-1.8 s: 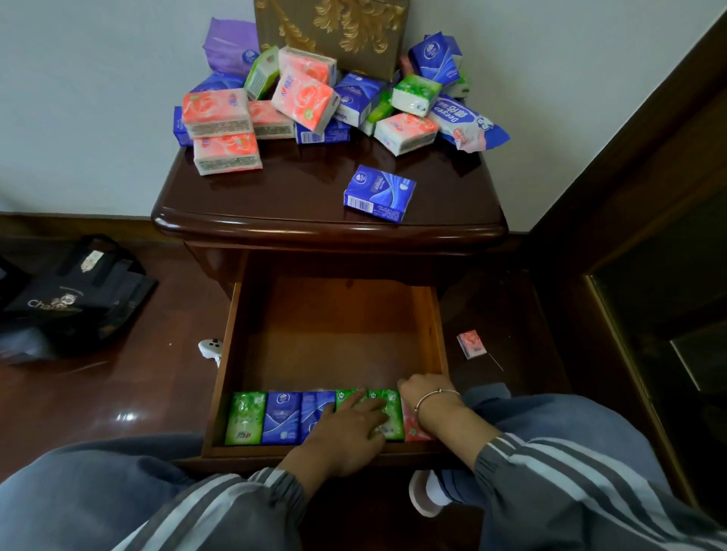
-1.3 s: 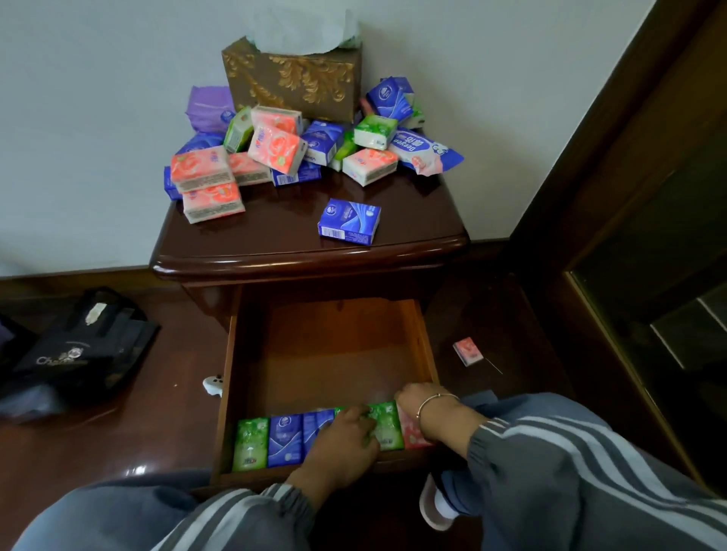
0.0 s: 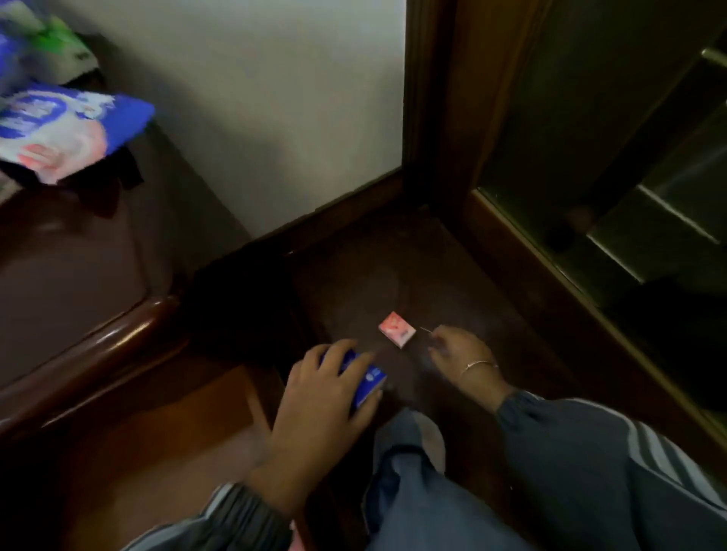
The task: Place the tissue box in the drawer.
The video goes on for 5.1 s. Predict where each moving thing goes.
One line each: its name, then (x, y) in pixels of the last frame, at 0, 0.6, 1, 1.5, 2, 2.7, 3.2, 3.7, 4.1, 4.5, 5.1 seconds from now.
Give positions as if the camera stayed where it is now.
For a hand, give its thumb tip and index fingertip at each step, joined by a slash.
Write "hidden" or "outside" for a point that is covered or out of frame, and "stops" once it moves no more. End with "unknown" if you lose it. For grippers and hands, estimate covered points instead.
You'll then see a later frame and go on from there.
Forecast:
blue tissue pack: (361, 378) (343, 362) (346, 339) outside outside outside outside outside outside outside outside
pink tissue pack: (396, 329) (408, 348) (382, 277) hidden outside outside hidden hidden hidden hidden hidden
left hand: (383, 393)/(373, 355) (364, 349)/(359, 327) (334, 298)/(361, 313) unknown
right hand: (430, 350)/(431, 340) (405, 355)/(406, 341) (376, 293)/(385, 245) unknown

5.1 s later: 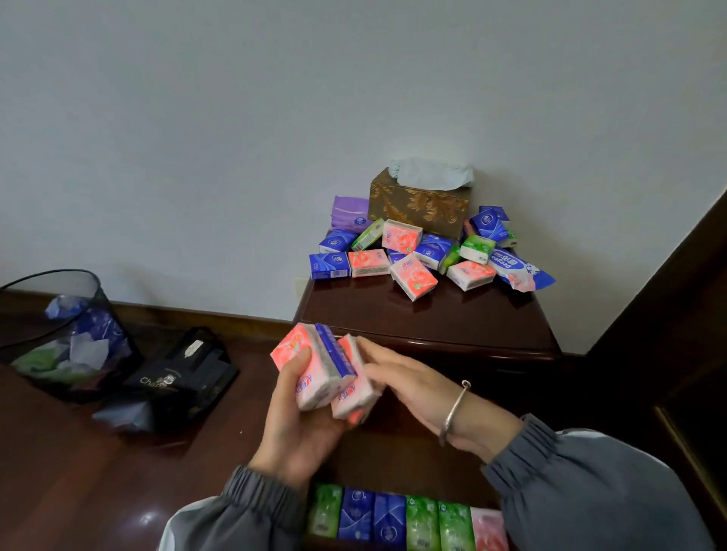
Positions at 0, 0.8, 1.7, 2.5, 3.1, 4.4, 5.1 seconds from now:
blue tissue pack: (335, 353) (249, 359) (339, 432) (325, 410) hidden (373, 424) (399, 440)
pink tissue pack: (304, 364) (219, 372) (318, 436) (308, 413) (375, 428) (467, 483) (480, 456)
pink tissue pack: (357, 381) (258, 371) (354, 458) (342, 432) (392, 467) (394, 454) (412, 471)
pink tissue pack: (357, 411) (275, 402) (346, 489) (331, 465) (371, 484) (373, 473) (391, 473)
blue tissue pack: (328, 266) (316, 270) (470, 455) (392, 463) (412, 448) stops
left hand: (317, 351)/(354, 345) (225, 359)/(270, 352) (324, 424)/(344, 430) (314, 407)/(332, 410) (393, 418)/(392, 430) (368, 408)/(385, 424) (403, 423)/(410, 431)
right hand: (356, 372)/(348, 339) (319, 288)/(320, 259) (446, 459)/(465, 447) (392, 466)/(400, 455) (377, 440)/(382, 419) (479, 477)/(469, 464) (404, 458)/(410, 421)

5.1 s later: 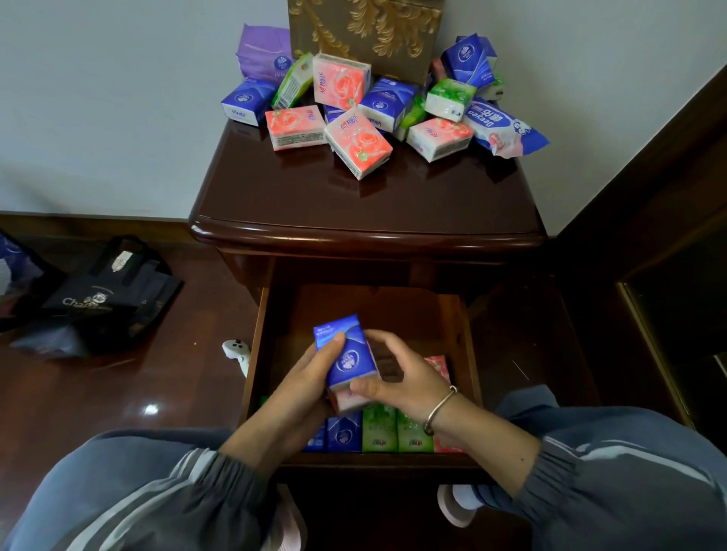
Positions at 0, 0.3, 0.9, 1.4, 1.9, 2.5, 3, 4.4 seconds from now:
blue tissue pack: (345, 353) (337, 344) (318, 344) (322, 346) (324, 341) (280, 354) (283, 355) (310, 372)
pink tissue pack: (353, 394) (370, 361) (427, 362) (425, 374) (444, 371) stops
pink tissue pack: (336, 390) (345, 390) (338, 375) (340, 378) (343, 375) (347, 360) (341, 369) (403, 378)
left hand: (347, 336)/(360, 340) (335, 329)/(356, 332) (318, 329)/(326, 331) (323, 332)/(327, 332) (323, 327)/(336, 330) (282, 337)/(283, 340) (286, 337)/(283, 339) (310, 356)/(298, 345)
right hand: (347, 377)/(356, 332) (361, 370)/(368, 351) (440, 366)/(444, 355) (443, 361)/(438, 348) (350, 351)/(353, 344) (357, 355)/(360, 333) (337, 377)/(339, 341) (401, 369)/(390, 331)

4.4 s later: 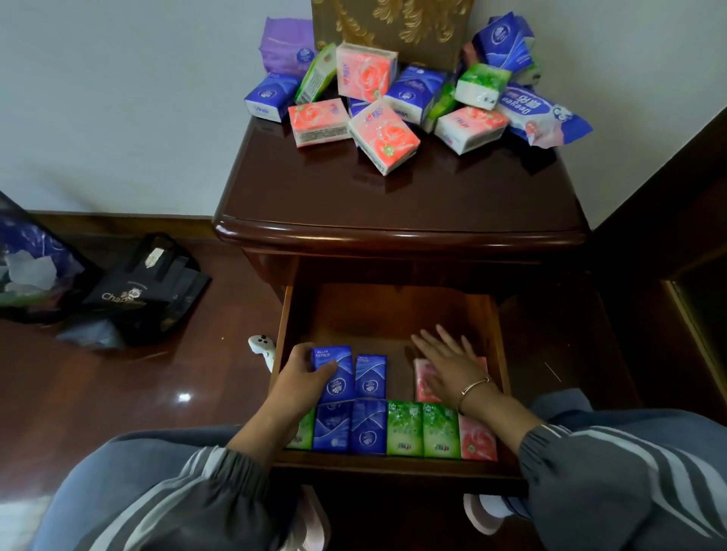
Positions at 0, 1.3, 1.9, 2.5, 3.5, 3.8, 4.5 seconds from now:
blue tissue pack: (333, 373) (368, 372) stops
pair of pink tissue packs: (354, 131) (354, 131) (354, 131) (354, 131) (345, 134) (326, 127) (331, 169)
left hand: (332, 357)/(321, 345) (366, 359)/(368, 343) (367, 357)/(362, 335) (365, 261)/(379, 249) (377, 174)/(341, 103) (337, 153)/(303, 98) (350, 202)/(315, 137)
right hand: (426, 371)/(414, 331) (436, 387)/(410, 365) (470, 350)/(450, 322) (556, 255)/(551, 233) (477, 203)/(492, 171) stops

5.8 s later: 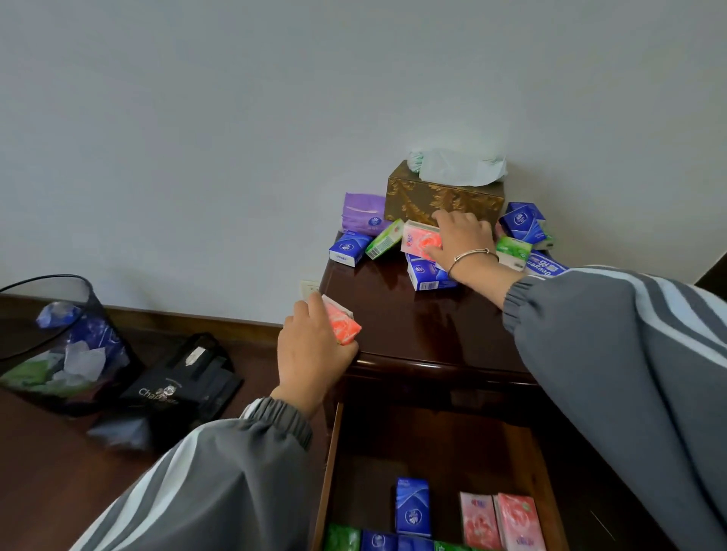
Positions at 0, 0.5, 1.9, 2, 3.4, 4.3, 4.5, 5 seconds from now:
pair of pink tissue packs: (340, 320) (340, 321) (483, 370) (482, 364) (523, 320) (520, 318) (520, 318) (543, 328)
pink tissue pack: (421, 240) (426, 215) (528, 370) (522, 360) (557, 335) (548, 342) (545, 344) (575, 361)
pair of blue tissue packs: (429, 273) (429, 273) (429, 273) (429, 273) (450, 262) (409, 271) (401, 429) (369, 465)
left hand: (351, 337)/(319, 302) (353, 339)/(319, 299) (475, 340)/(524, 360) (474, 337)/(518, 356) (462, 279)/(441, 236) (443, 293)/(409, 254) (438, 457)/(405, 414) (389, 480)/(355, 467)
right hand: (427, 241)/(437, 216) (427, 225)/(440, 210) (475, 421)/(508, 353) (475, 403)/(506, 343) (537, 314)/(541, 312) (537, 312)/(543, 318) (536, 311)/(540, 317) (571, 326)/(552, 322)

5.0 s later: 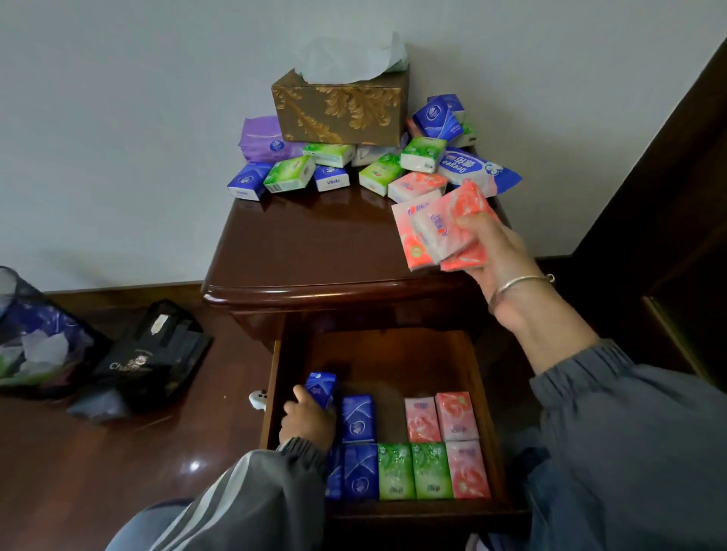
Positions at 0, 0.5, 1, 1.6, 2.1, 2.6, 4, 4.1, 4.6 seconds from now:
pair of pink tissue packs: (437, 226) (404, 378) (410, 372) (411, 375) (414, 374) (415, 376) (338, 389) stops
pink tissue pack: (467, 255) (441, 400) (440, 395) (439, 398) (441, 396) (440, 399) (409, 410) stops
pair of blue tissue packs: (320, 391) (325, 400) (328, 407) (341, 416) (335, 419) (327, 413) (329, 431) stops
left hand: (332, 401)/(300, 395) (335, 408)/(307, 413) (342, 420)/(306, 411) (348, 397)/(341, 361) (336, 401)/(333, 394) (391, 417)/(384, 380) (338, 372)/(333, 375) stops
right hand: (455, 217)/(446, 218) (411, 372)/(411, 369) (415, 364)/(419, 369) (415, 367)/(423, 373) (416, 367)/(423, 373) (418, 369)/(427, 378) (415, 395)/(430, 389) (420, 399)/(429, 389) (403, 421)/(404, 395)

